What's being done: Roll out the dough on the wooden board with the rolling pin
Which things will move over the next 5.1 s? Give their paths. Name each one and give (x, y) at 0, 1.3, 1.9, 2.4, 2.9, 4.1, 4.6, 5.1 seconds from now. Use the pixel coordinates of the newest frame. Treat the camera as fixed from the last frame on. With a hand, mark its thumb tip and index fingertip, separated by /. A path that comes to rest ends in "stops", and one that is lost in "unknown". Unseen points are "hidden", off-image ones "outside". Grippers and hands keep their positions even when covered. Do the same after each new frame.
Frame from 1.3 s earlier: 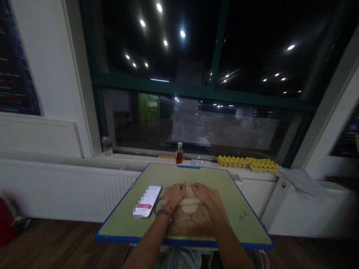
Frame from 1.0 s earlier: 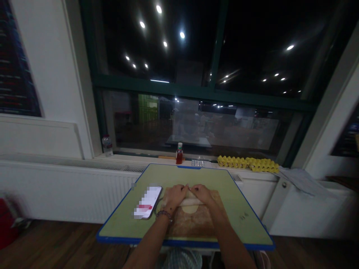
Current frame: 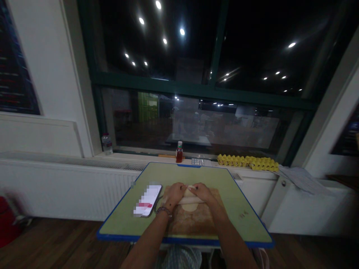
right hand: (189, 189)/(191, 193) (190, 188)/(191, 192) (191, 188)/(191, 189) (191, 187)/(191, 190) (195, 185)/(194, 187) (195, 186)/(197, 187) (194, 185)/(197, 182) unknown

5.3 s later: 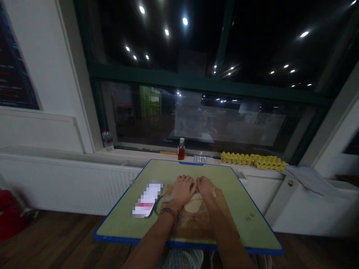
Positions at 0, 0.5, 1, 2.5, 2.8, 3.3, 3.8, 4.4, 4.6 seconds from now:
wooden rolling pin: (194, 197) (193, 195) (192, 193) (191, 190) stops
left hand: (195, 184)/(193, 183) (194, 182)/(191, 179) (193, 178)/(190, 176) (191, 173)/(188, 173) (191, 172)/(188, 172) (190, 170)/(188, 171) stops
right hand: (197, 188)/(199, 184) (199, 175)/(199, 177) (199, 174)/(198, 176) (198, 173)/(197, 176) (198, 172)/(197, 175) (198, 171)/(197, 175) (197, 169)/(196, 174) stops

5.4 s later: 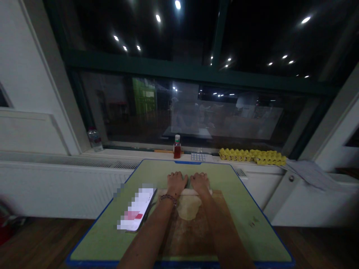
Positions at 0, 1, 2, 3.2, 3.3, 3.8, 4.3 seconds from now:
wooden rolling pin: (188, 192) (188, 197) (187, 208) (186, 222) (187, 223) (197, 202) (213, 191)
left hand: (186, 175)/(181, 177) (188, 187)/(185, 187) (185, 206)/(188, 197) (187, 242)/(190, 218) (187, 245)/(190, 219) (183, 229)/(191, 220) (196, 234)/(194, 205)
right hand: (193, 177)/(195, 177) (193, 186)/(193, 178) (197, 205)/(195, 194) (196, 230)/(191, 218) (196, 227)/(192, 217) (209, 214)/(207, 210) (215, 206)/(214, 200)

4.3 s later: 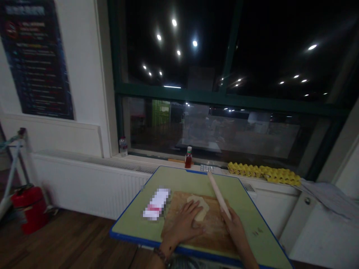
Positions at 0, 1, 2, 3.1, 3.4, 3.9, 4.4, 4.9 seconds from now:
wooden rolling pin: (220, 198) (216, 196) (216, 197) (214, 196) (214, 195) (216, 196) (215, 196) (201, 206)
flat sheet of dough: (199, 208) (199, 208) (199, 208) (199, 208) (198, 206) (201, 203) (199, 214) (199, 218)
left hand: (204, 234)/(203, 209) (199, 224)/(197, 206) (198, 220)/(200, 209) (199, 223)/(199, 206) (200, 219)/(201, 208) (196, 206)/(200, 204) (192, 208)/(193, 197) (190, 205)/(187, 191)
right hand: (221, 211)/(220, 208) (216, 209)/(217, 203) (216, 208)/(216, 203) (215, 208)/(215, 205) (215, 207)/(214, 203) (216, 207)/(216, 204) (216, 209)/(216, 205) (207, 215)/(206, 211)

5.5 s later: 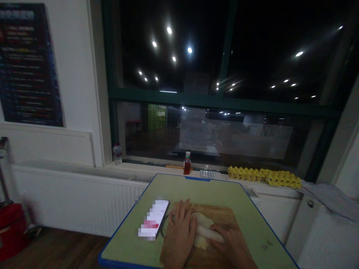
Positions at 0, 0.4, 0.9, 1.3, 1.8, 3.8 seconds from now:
wooden rolling pin: (202, 232) (203, 227) (204, 228) (203, 223) (204, 222) (203, 218)
left hand: (193, 219)/(194, 210) (195, 222)/(197, 217) (199, 213)/(196, 207) (199, 208)/(194, 197) (199, 206)/(193, 197) (196, 204)/(194, 203)
right hand: (212, 239)/(209, 231) (214, 221)/(207, 213) (210, 216)/(206, 211) (210, 210)/(210, 205) (210, 207)/(210, 206) unknown

